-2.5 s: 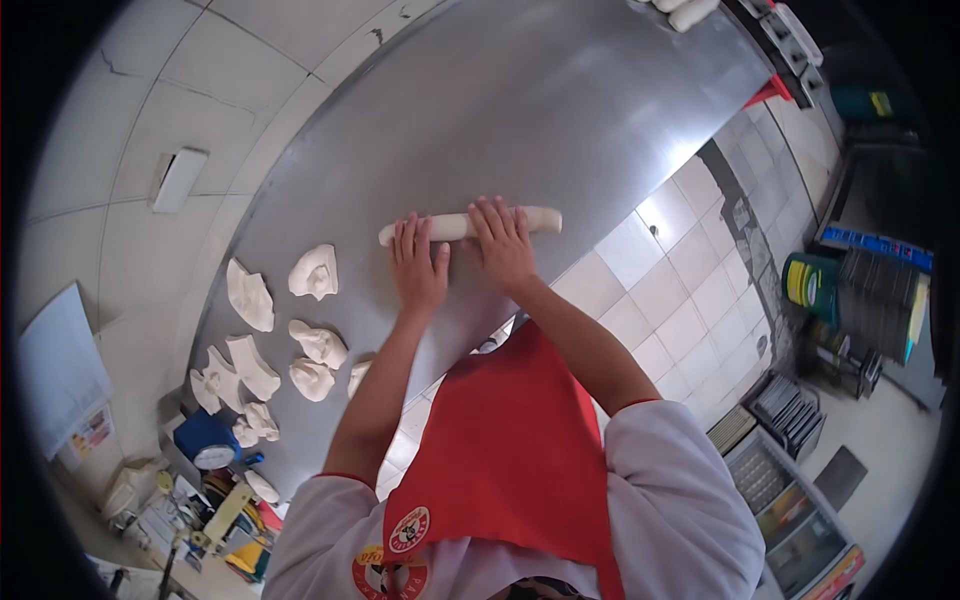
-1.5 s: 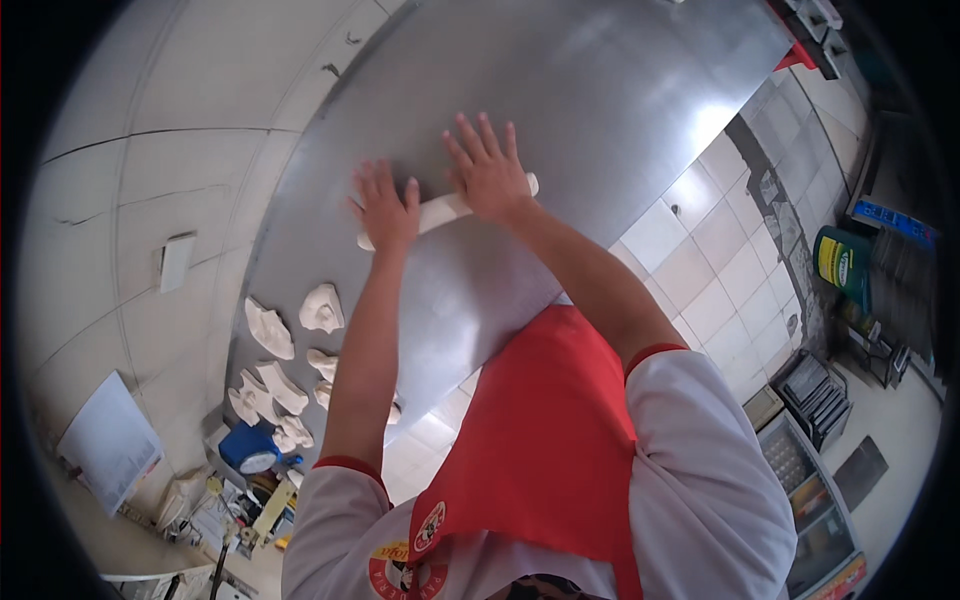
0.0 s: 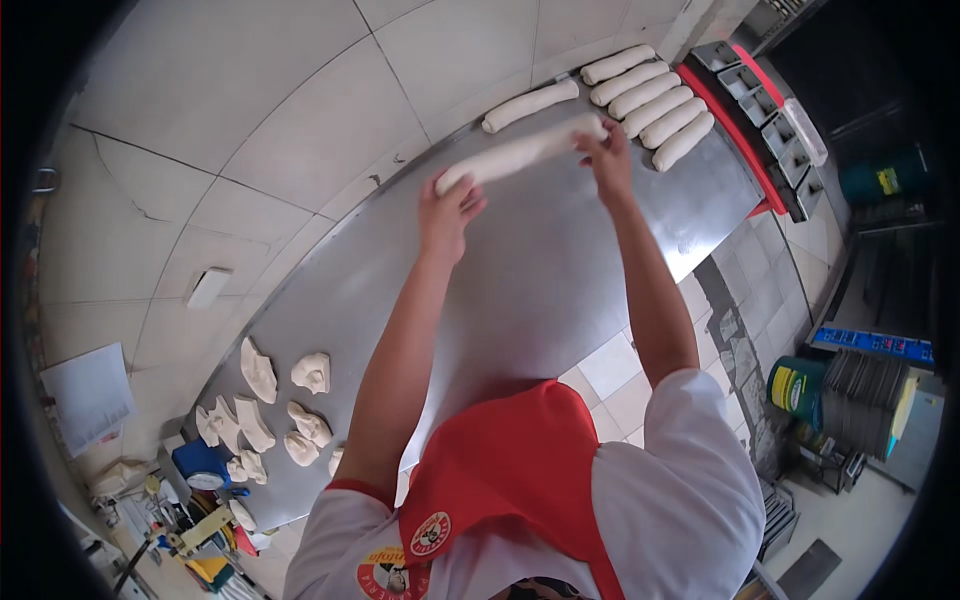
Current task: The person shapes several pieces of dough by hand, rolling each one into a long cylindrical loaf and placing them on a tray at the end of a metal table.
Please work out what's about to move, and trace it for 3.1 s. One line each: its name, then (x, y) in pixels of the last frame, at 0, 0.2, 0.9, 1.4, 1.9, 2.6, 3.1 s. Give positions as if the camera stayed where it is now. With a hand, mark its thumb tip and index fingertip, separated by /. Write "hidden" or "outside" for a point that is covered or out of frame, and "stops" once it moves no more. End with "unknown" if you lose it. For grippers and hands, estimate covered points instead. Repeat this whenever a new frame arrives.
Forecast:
long dough loaf: (522, 153) (559, 112) stops
piece of pale dough: (258, 371) (258, 371) (258, 371) (284, 346) (268, 409) (426, 349) (427, 353)
left hand: (471, 182)/(454, 177) (505, 204)/(485, 186) (313, 386)/(302, 382) (278, 328)/(263, 323) (296, 391)/(282, 387) (434, 373)/(439, 345) (407, 309)/(407, 293)
right hand: (581, 138)/(596, 128) (581, 168)/(605, 148) (568, 262)/(580, 238) (530, 456)/(540, 440) (474, 440)/(476, 420) (448, 407)/(450, 359) (429, 308)/(428, 288)

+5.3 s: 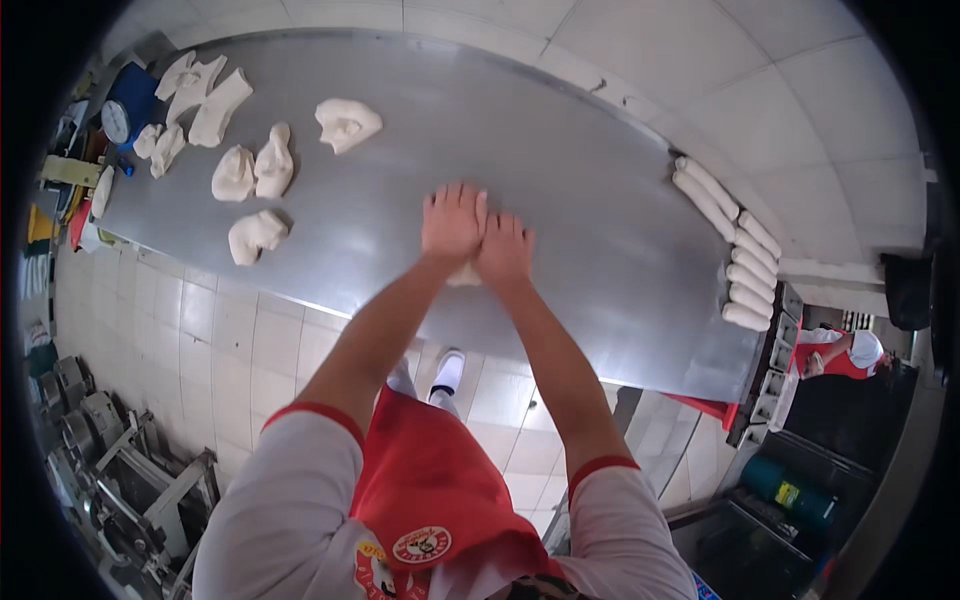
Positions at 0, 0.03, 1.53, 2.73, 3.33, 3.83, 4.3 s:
piece of pale dough: (471, 258) (472, 252) (481, 256) (476, 261) (505, 276) (514, 237) (510, 247)
left hand: (483, 196)/(471, 199) (484, 192)/(472, 194) (468, 228)/(457, 233) (477, 255)/(468, 234) (504, 276)/(516, 256) (522, 198)/(513, 184) (508, 236)/(500, 209)
right hand: (481, 240)/(486, 215) (480, 241)/(487, 216) (490, 263)/(488, 229) (480, 275)/(486, 236) (514, 283)/(516, 252) (521, 216)/(539, 196) (519, 261)/(538, 235)

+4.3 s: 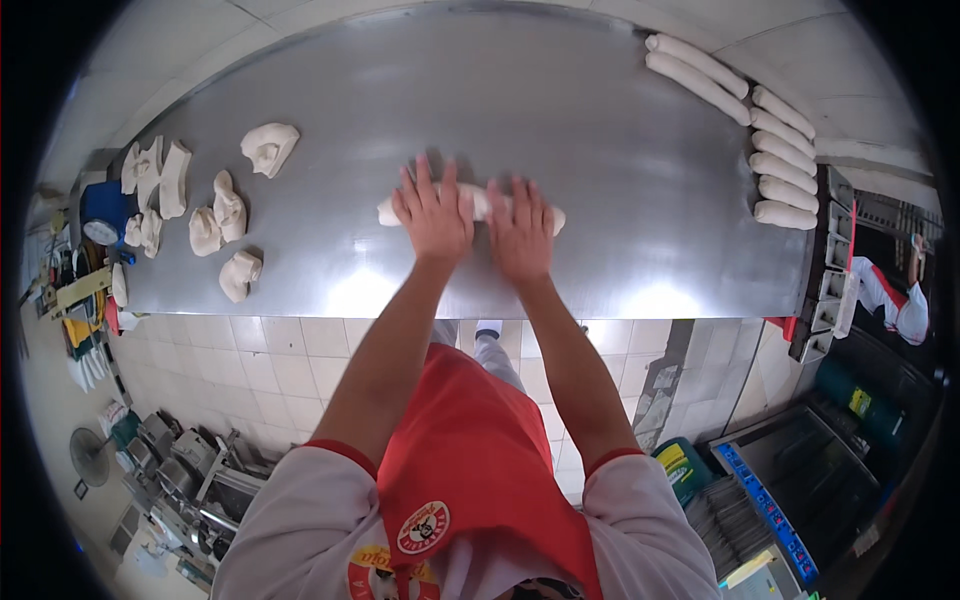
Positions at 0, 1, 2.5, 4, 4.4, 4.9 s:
piece of pale dough: (474, 204) (464, 244) (480, 215) (705, 108) stops
left hand: (469, 193)/(453, 165) (428, 253)/(437, 224) (448, 229)/(449, 191) (574, 189)/(578, 150) (413, 270)/(408, 236) (195, 184)/(184, 187)
right hand: (489, 217)/(503, 182) (509, 265)/(513, 237) (463, 218)/(473, 183) (678, 197)/(707, 193) (653, 220)/(676, 211) (611, 247)/(640, 237)

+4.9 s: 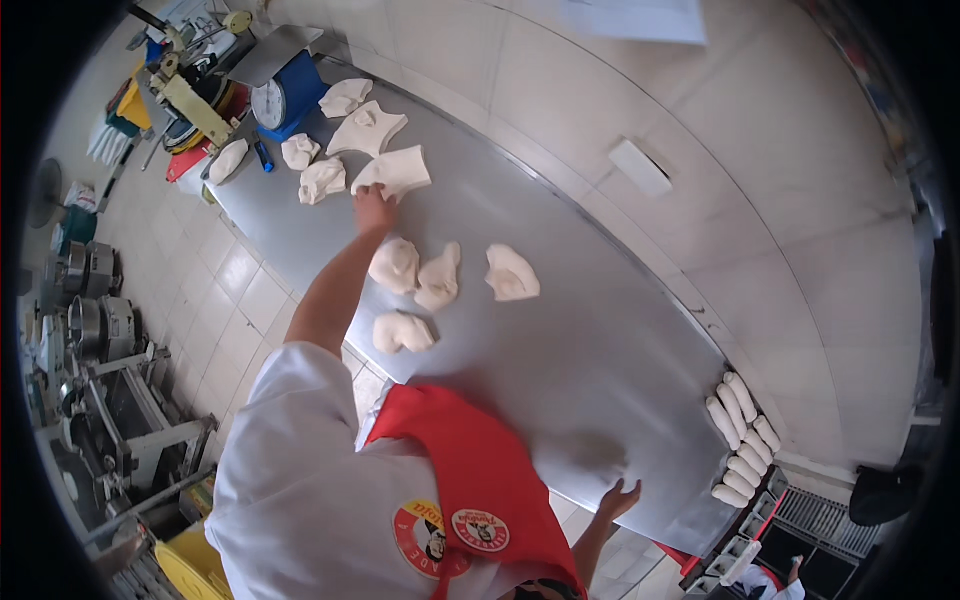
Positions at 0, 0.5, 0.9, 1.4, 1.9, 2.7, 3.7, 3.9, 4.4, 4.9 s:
rectangular piece of dough: (394, 172) (422, 190) (423, 189) (626, 376) (611, 386) (611, 386) (614, 395) (628, 422) (580, 431) (573, 433)
star-shaped piece of dough: (366, 129) (366, 129) (366, 129) (366, 129) (386, 141) (442, 214) (612, 298) stops
left hand: (399, 201)/(387, 188) (416, 185)/(401, 172) (425, 209)/(438, 193) (548, 365)/(566, 335) (379, 131)/(365, 120) (450, 213)/(450, 195) (605, 383)/(613, 365) (599, 414)/(602, 396) (575, 396)/(592, 377) (586, 409)/(588, 400)
right hand: (621, 480)/(640, 482) (528, 462)/(548, 453) (506, 399)/(523, 386) (628, 383)/(642, 365) (544, 485)/(579, 481) (497, 401)/(528, 386) (614, 389)/(630, 390) (608, 418)/(622, 416) (580, 414)/(607, 406) (583, 418)/(597, 409)

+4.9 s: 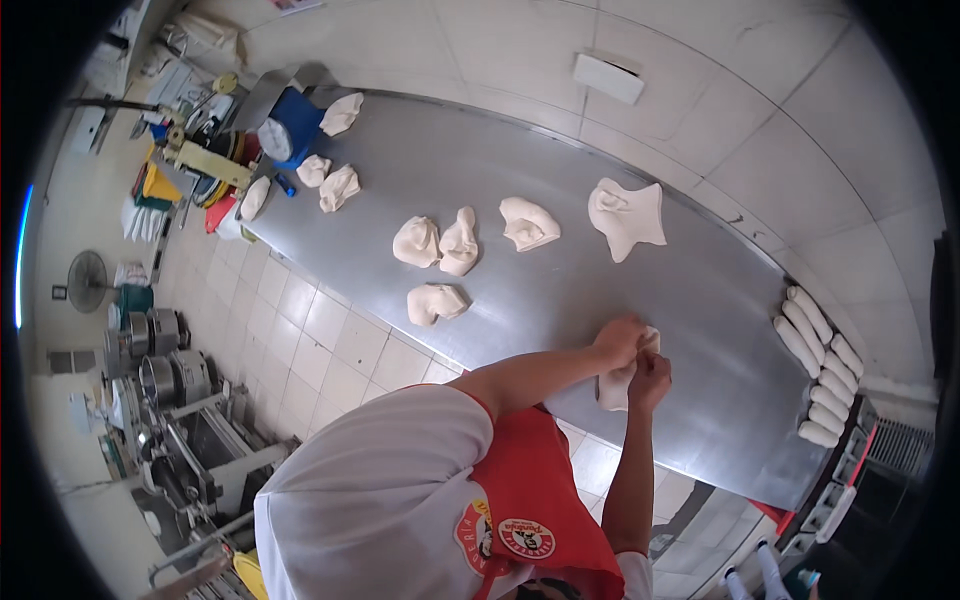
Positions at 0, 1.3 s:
left hand: (636, 345)/(638, 336) (662, 338)/(657, 327)

